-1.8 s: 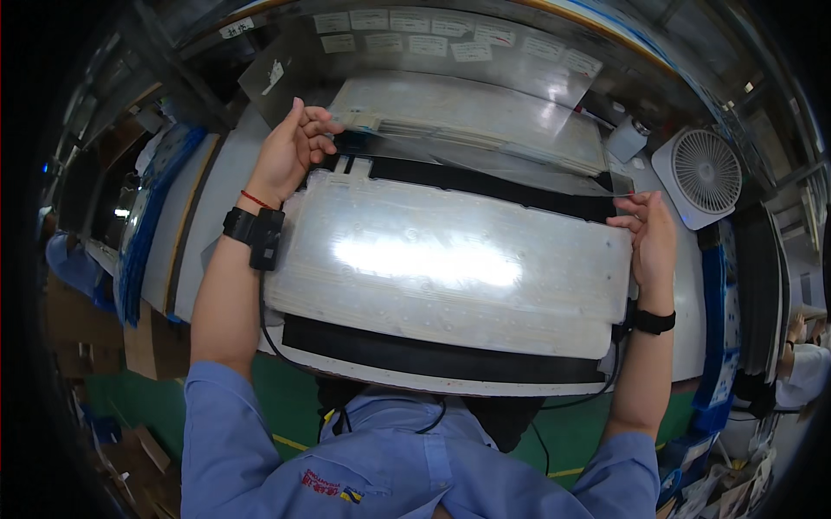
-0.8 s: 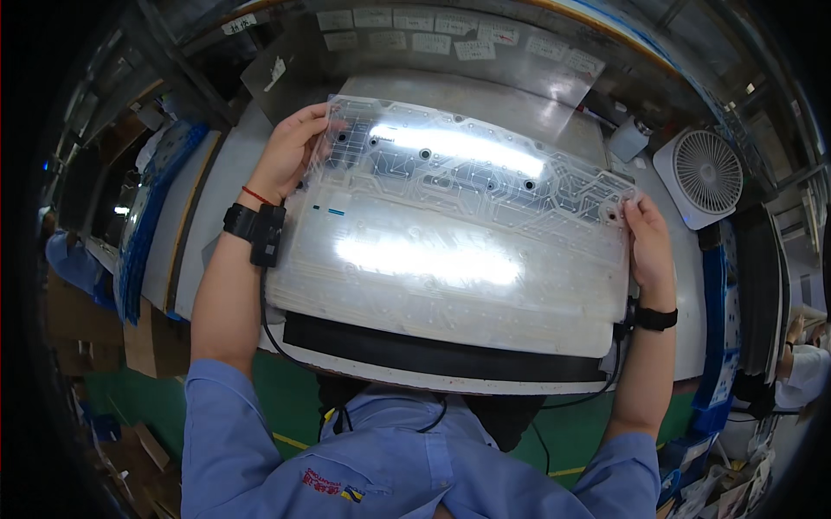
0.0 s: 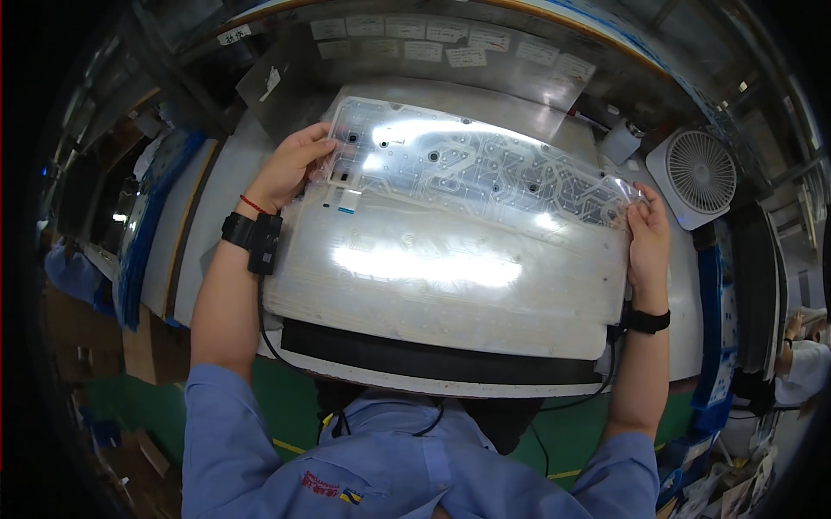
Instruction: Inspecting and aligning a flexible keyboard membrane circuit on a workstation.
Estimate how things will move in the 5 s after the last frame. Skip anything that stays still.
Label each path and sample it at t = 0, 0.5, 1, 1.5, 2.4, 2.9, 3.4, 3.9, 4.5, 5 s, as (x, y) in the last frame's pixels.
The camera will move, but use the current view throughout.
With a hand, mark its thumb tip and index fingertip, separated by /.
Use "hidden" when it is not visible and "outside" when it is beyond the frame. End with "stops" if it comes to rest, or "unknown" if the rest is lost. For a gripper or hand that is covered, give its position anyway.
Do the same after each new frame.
clear keyboard membrane sheet: (478, 171) (469, 135) (470, 118) (470, 118) hidden hidden hidden hidden hidden hidden
clear keyboard membrane sheet: (449, 267) (449, 267) (451, 262) (456, 210) (472, 149) (484, 129) (477, 165) (467, 119) stops
clear keyboard membrane sheet: hidden hidden hidden hidden (448, 266) (448, 266) (448, 266) (448, 266) (449, 262) (461, 190)
left hand: (332, 140)/(349, 132) (312, 120)/(327, 113) (299, 117)/(314, 113) (312, 116)/(341, 129) (319, 124)/(332, 123) (306, 118)/(321, 123) (327, 130)/(336, 127) (308, 115)/(323, 108) (308, 117)/(326, 114) (332, 129)/(351, 135)
right hand: (631, 206)/(632, 183) (625, 202)/(627, 183) (599, 236)/(596, 213) (615, 210)/(615, 203) (632, 201)/(622, 202) (638, 199)/(628, 199) (633, 202)/(633, 182) (625, 206)/(620, 189) (605, 226)/(603, 215) (617, 208)/(616, 198)

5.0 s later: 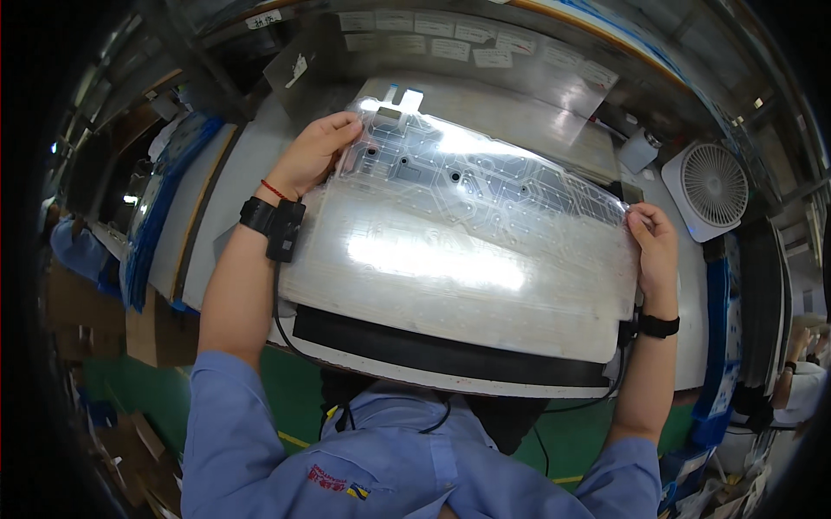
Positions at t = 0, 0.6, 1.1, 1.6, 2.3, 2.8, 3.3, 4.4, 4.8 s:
clear keyboard membrane sheet: (483, 188) (491, 155) (502, 153) (499, 167) (494, 116) stops
clear keyboard membrane sheet: hidden (464, 260) (464, 260) (464, 260) (464, 260) (465, 257) (486, 191) (493, 154) (500, 138)
left hand: (357, 120)/(375, 127) (343, 109)/(356, 113) (324, 98)/(341, 103) (354, 120)/(362, 118) (334, 105)/(347, 102) (332, 105)/(346, 103) (352, 114)/(373, 120) (344, 112)/(354, 116) (335, 107)/(349, 113)
right hand: (633, 215)/(632, 205) (648, 207)/(637, 209) (663, 204)/(650, 205) (650, 208)/(651, 191) (635, 215)/(636, 196) (616, 234)/(615, 220) (640, 212)/(638, 205) (651, 208)/(642, 206) (657, 208)/(647, 206)

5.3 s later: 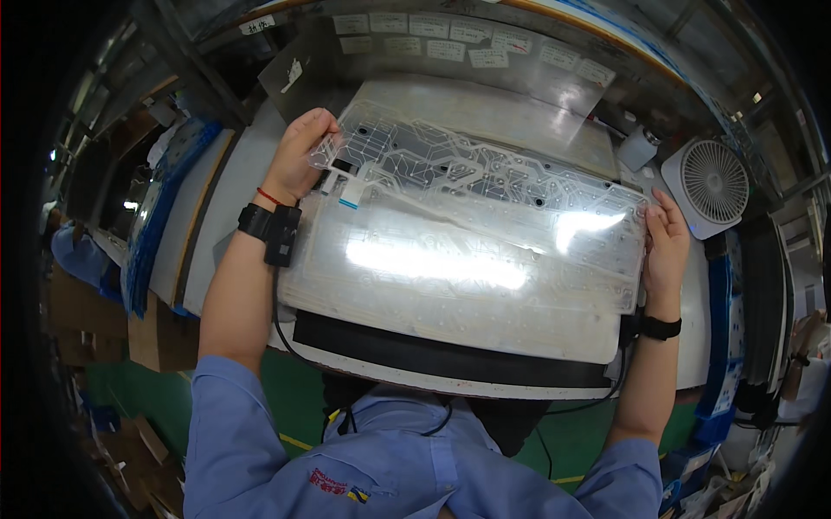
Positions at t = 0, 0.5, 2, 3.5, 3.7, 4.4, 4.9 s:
clear keyboard membrane sheet: (483, 188) (495, 168) (487, 114) (487, 114) (487, 114) hidden hidden
clear keyboard membrane sheet: (465, 262) (465, 262) (479, 212) (510, 128) (495, 159) (502, 171) (502, 167)
left hand: (327, 115)/(339, 117) (349, 125)/(364, 122) (336, 110)/(356, 114) (321, 108)/(341, 113) (319, 106)/(338, 112) (348, 120)/(357, 124) (341, 119)/(355, 120)

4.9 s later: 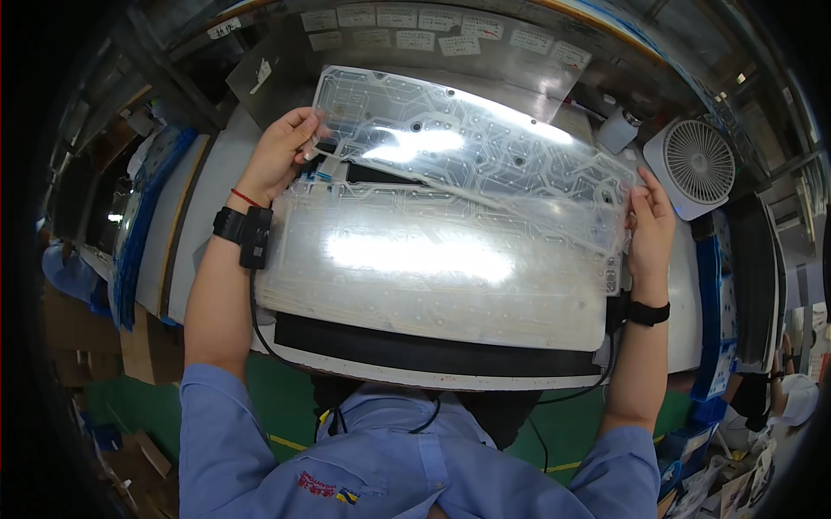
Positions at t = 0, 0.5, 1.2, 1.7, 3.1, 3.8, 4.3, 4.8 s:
clear keyboard membrane sheet: (473, 153) (461, 103) (461, 103) (461, 103) (461, 103) hidden hidden hidden
clear keyboard membrane sheet: (444, 250) (442, 246) (463, 177) (468, 149) (475, 162) (477, 160) (459, 108) (459, 108)
left hand: (312, 116)/(326, 116) (300, 110)/(314, 104) (326, 125)/(339, 131) (312, 113)/(323, 119) (289, 100)/(309, 107) (319, 121)/(328, 121) (297, 108)/(309, 100) (293, 110)/(297, 101)
right hand: (634, 191)/(637, 169) (602, 206)/(595, 195) (628, 189)/(621, 188) (636, 187)/(624, 193) (657, 190)/(646, 190) (639, 189)/(639, 172) (609, 202)/(608, 212) (584, 235)/(601, 236)

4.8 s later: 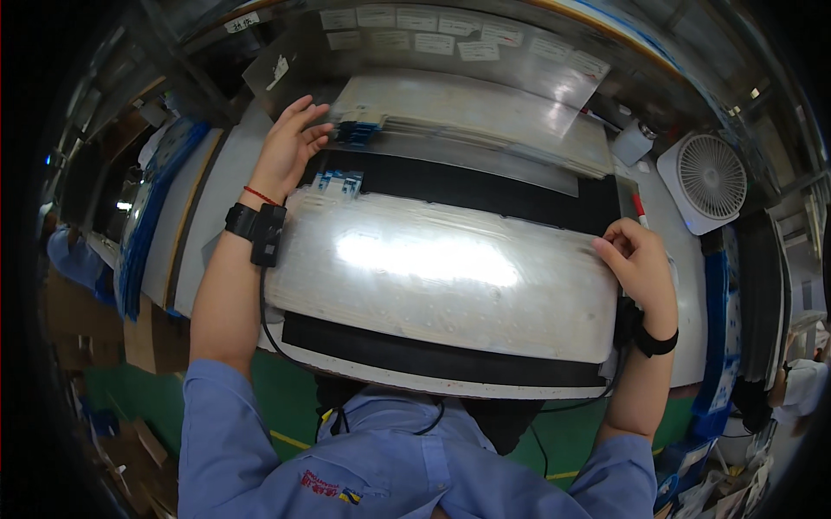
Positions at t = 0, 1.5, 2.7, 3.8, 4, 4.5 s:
clear keyboard membrane sheet: (447, 271) (460, 241) (466, 208) (490, 157) (494, 131) (488, 161)
stack of keyboard membrane sheets: (447, 275) (459, 246) stops
left hand: (308, 108)/(313, 99) (343, 133)/(354, 135) (329, 116)/(343, 128) (329, 114)/(337, 116) (311, 105)/(324, 110) (334, 118)/(344, 116)
right hand: (597, 247)/(613, 249) (611, 251)/(609, 232) (636, 209)/(629, 204) (651, 202)/(641, 203) (668, 203)/(656, 203) (645, 206)/(654, 182)

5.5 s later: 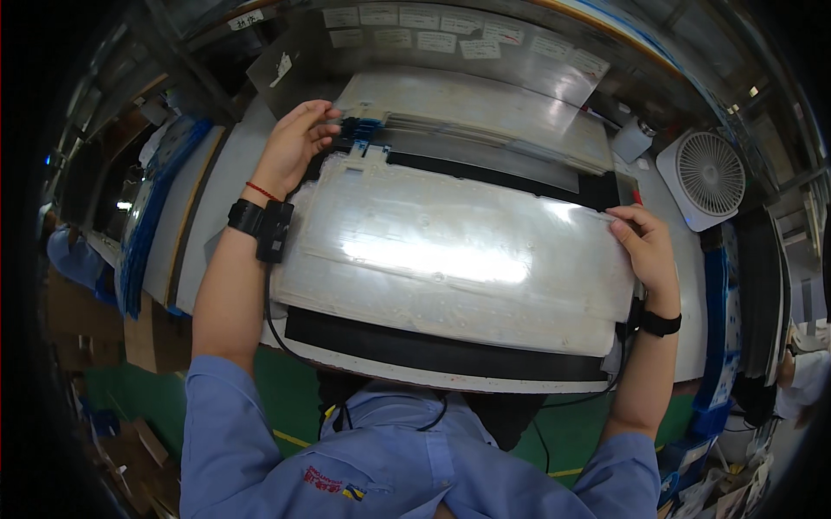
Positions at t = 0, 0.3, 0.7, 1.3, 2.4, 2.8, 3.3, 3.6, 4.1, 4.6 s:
clear keyboard membrane sheet: (465, 236) (464, 236) (467, 223) (478, 164) (487, 151) (489, 150) (484, 162) (488, 161) (483, 144) (479, 116)
left hand: (317, 107)/(329, 105) (321, 108)/(332, 110) (322, 106)/(336, 108) (337, 115)/(348, 116) (329, 107)/(340, 111) (328, 108)/(338, 111) (307, 102)/(319, 101) (336, 117)/(347, 112) (325, 110)/(338, 108) (318, 106)/(330, 99)
right hand: (612, 227)/(609, 216) (613, 226)/(610, 209) (625, 214)/(624, 198) (641, 198)/(639, 186) (649, 200)/(640, 200) (647, 200)/(639, 199) (665, 197)/(652, 192) (649, 201)/(655, 179) (648, 201)/(648, 182) (608, 229)/(606, 212)

